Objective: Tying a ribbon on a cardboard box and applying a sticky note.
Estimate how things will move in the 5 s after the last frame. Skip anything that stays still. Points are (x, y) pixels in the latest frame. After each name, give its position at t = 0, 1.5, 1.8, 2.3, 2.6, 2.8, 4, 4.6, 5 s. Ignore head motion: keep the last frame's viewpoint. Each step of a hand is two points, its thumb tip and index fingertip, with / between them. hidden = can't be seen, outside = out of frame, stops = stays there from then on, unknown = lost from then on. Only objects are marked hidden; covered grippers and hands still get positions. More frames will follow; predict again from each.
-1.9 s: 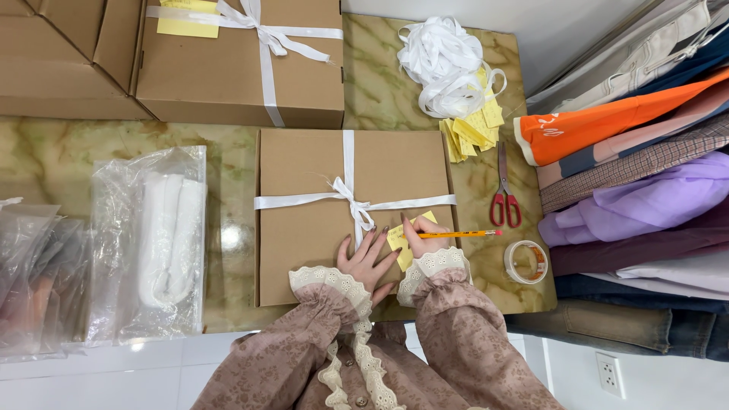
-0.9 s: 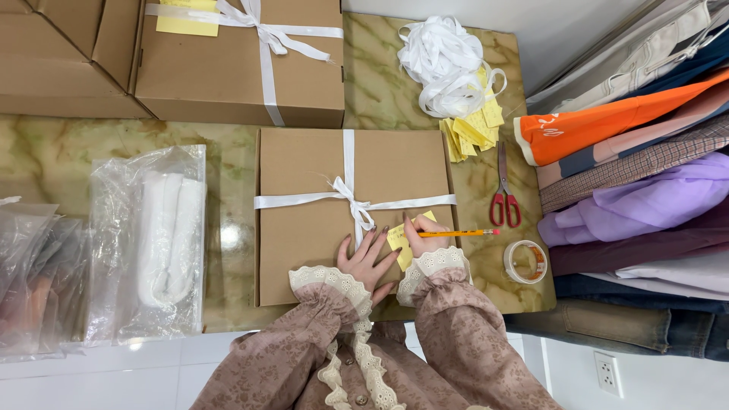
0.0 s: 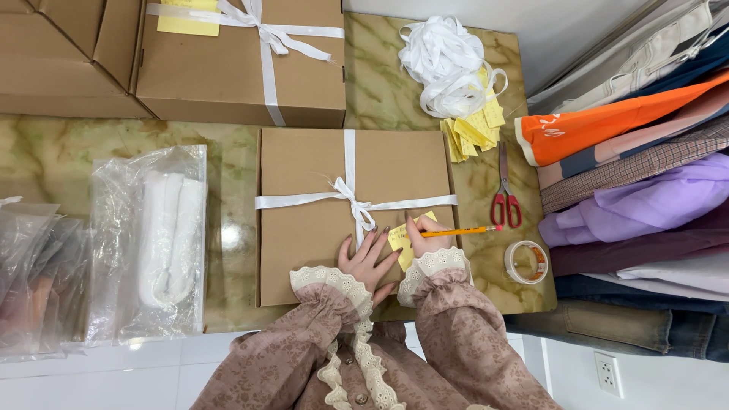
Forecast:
yellow pencil: (460, 231) (462, 234) (464, 231) (501, 222) (517, 197) (484, 198) (469, 212) stops
yellow sticky note pad: (407, 243) (407, 243) (407, 243) (407, 243) (407, 243) (407, 243) (430, 243) (428, 247) (432, 253)
yellow sticky note with handwriting: (406, 238) (406, 238) (406, 238) (406, 238) (406, 238) (406, 238) (432, 242) (430, 247) (435, 253)
right hand: (405, 219)/(413, 239) (410, 215)/(416, 237) (411, 217)/(418, 238) (448, 206)/(449, 226) (479, 211)/(481, 226) (470, 226)/(472, 230) (425, 254)/(451, 242) (425, 249)/(443, 246) (438, 241)/(441, 251)

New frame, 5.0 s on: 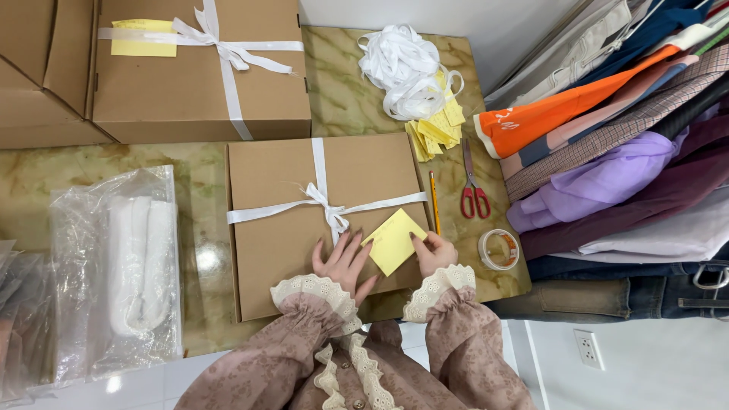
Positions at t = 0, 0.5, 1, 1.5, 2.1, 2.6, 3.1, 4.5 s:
left hand: (375, 279)/(371, 246) (390, 275)/(383, 244) (389, 275)/(382, 244) (384, 258)/(383, 251) stops
right hand: (412, 237)/(415, 247) (400, 247)/(399, 253) (399, 244)/(402, 256) (405, 246)/(402, 246) (412, 234)/(404, 231) (406, 239)/(396, 236) (406, 242)/(394, 240) (396, 247)/(393, 241)

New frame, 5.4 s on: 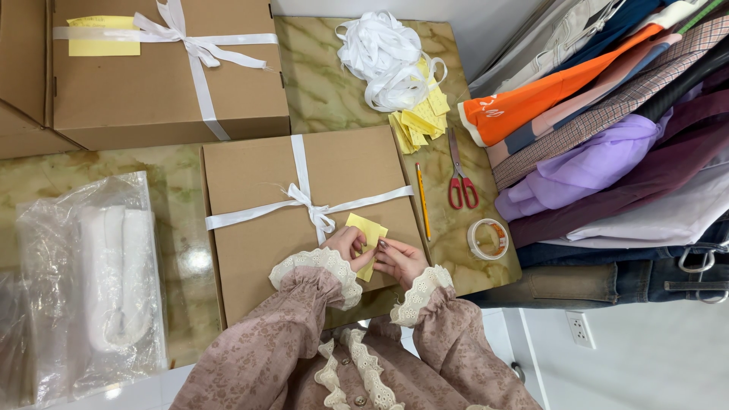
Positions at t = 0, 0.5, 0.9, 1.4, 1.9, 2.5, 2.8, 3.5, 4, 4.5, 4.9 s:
left hand: (373, 253)/(362, 245) (374, 254)/(362, 246) (374, 254)/(363, 245) (373, 253)/(363, 245) (373, 253)/(362, 245) (373, 253)/(362, 245) (374, 252)/(362, 245) (365, 244)/(358, 246) (357, 232)/(362, 244) (365, 219)/(364, 241) (363, 217)/(363, 242)
right hand: (381, 245)/(377, 239) (381, 246)/(378, 239) (381, 246)/(378, 239) (381, 245)/(377, 238) (383, 245)/(378, 239) (382, 245)/(377, 238) (383, 245)/(377, 239) (379, 244)/(373, 236) (371, 247)/(370, 230) stops

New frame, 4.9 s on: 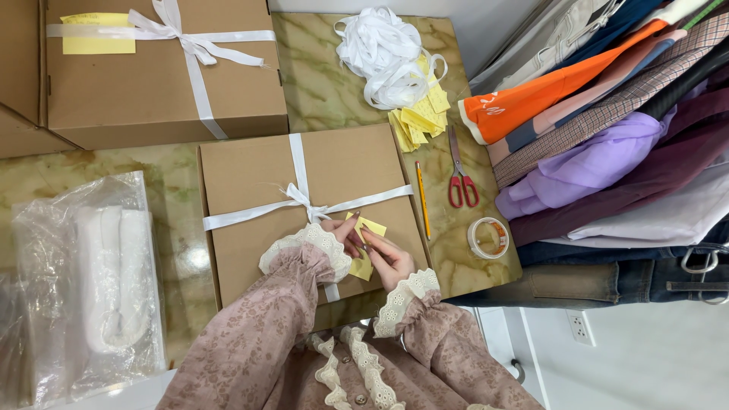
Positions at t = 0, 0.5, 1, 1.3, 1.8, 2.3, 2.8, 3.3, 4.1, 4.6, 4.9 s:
yellow sticky note pad: (368, 240) (368, 240) (367, 240) (367, 241) (367, 241) (366, 241) (362, 242) (367, 243) (433, 213) (461, 192) (454, 188)
yellow sticky note with handwriting: (363, 239) (363, 239) (363, 239) (363, 240) (363, 240) (362, 242) (359, 242) (363, 243) (361, 211) (356, 201) (374, 198)
left hand: (362, 215)/(362, 241) (361, 217)/(364, 240) (361, 218)/(363, 240) (359, 216)/(363, 239) (361, 215)/(363, 241) (362, 227)/(358, 245) (356, 228)/(349, 244) (353, 227)/(343, 242) (329, 204)/(330, 219) (336, 197)/(323, 216) (363, 207)/(349, 220)
right hand: (367, 250)/(363, 234) (366, 250)/(364, 233) (366, 249)/(364, 233) (367, 249)/(364, 233) (367, 249)/(365, 233) (372, 247)/(367, 232) (381, 230)/(379, 212) (379, 224)/(380, 236) (459, 206)/(458, 210) (481, 206)/(484, 214) (465, 200)/(469, 207)

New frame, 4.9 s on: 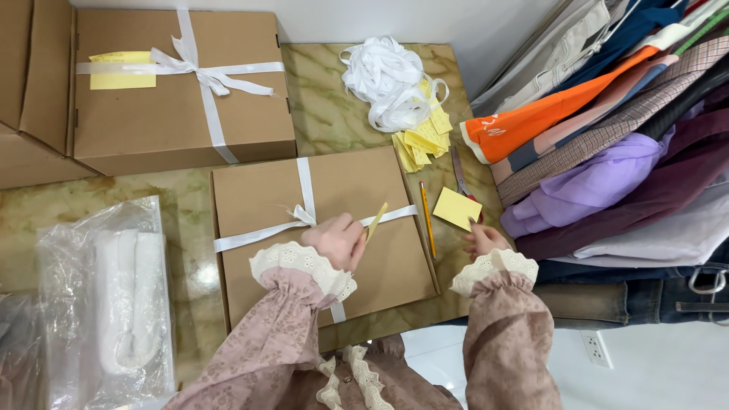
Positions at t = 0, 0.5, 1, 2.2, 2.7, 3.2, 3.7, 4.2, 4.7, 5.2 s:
yellow sticky note with handwriting: (376, 222) (367, 227) (372, 194) (368, 219) (371, 225) (364, 219) (362, 220) (368, 225) stops
left hand: (366, 231)/(353, 243) (388, 246)/(380, 254) (339, 231)/(326, 219) (345, 234)/(341, 230) (349, 235)/(346, 234) (353, 230)/(350, 233) (351, 227)/(348, 232) (354, 244)/(356, 230) (358, 248)/(353, 224) (359, 246)/(350, 221)
right hand: (468, 220)/(473, 227) (389, 228)/(392, 231) (401, 188)/(400, 182) (386, 204)/(384, 199) (383, 210)/(381, 204) (380, 204)/(376, 199) (378, 207)/(373, 202) (383, 212)/(381, 207) stops

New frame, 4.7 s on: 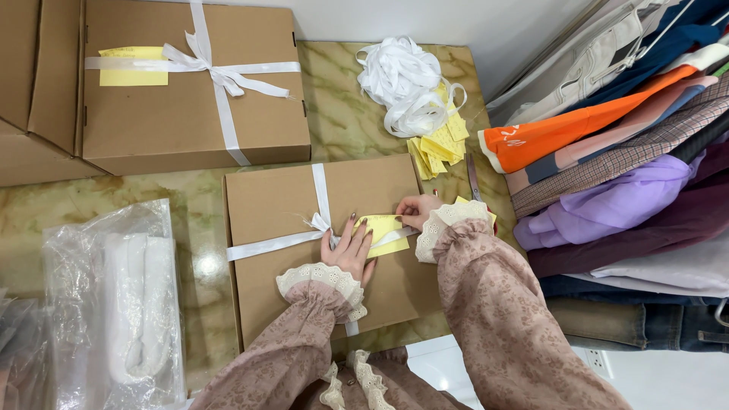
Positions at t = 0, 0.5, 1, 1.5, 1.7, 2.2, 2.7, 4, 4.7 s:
cardboard box tied with white ribbon: (333, 246) (333, 246) (333, 246) (333, 246) (333, 246) (333, 246) (333, 246) (331, 247) (345, 263)
left hand: (374, 258)/(370, 233) (375, 256)/(367, 230) (373, 257)/(366, 234) (372, 253)/(359, 221) (364, 251)/(356, 222) (356, 252)/(351, 218) (366, 255)/(359, 226) (255, 299)/(235, 285) (259, 299)/(236, 279)
right hand: (402, 219)/(399, 214) (398, 222)/(397, 215) (371, 237)/(363, 224) (375, 237)/(374, 215) (366, 238)/(363, 215) (394, 228)/(395, 209) (374, 236)/(373, 212) (417, 260)/(428, 250) (436, 283)/(452, 261)

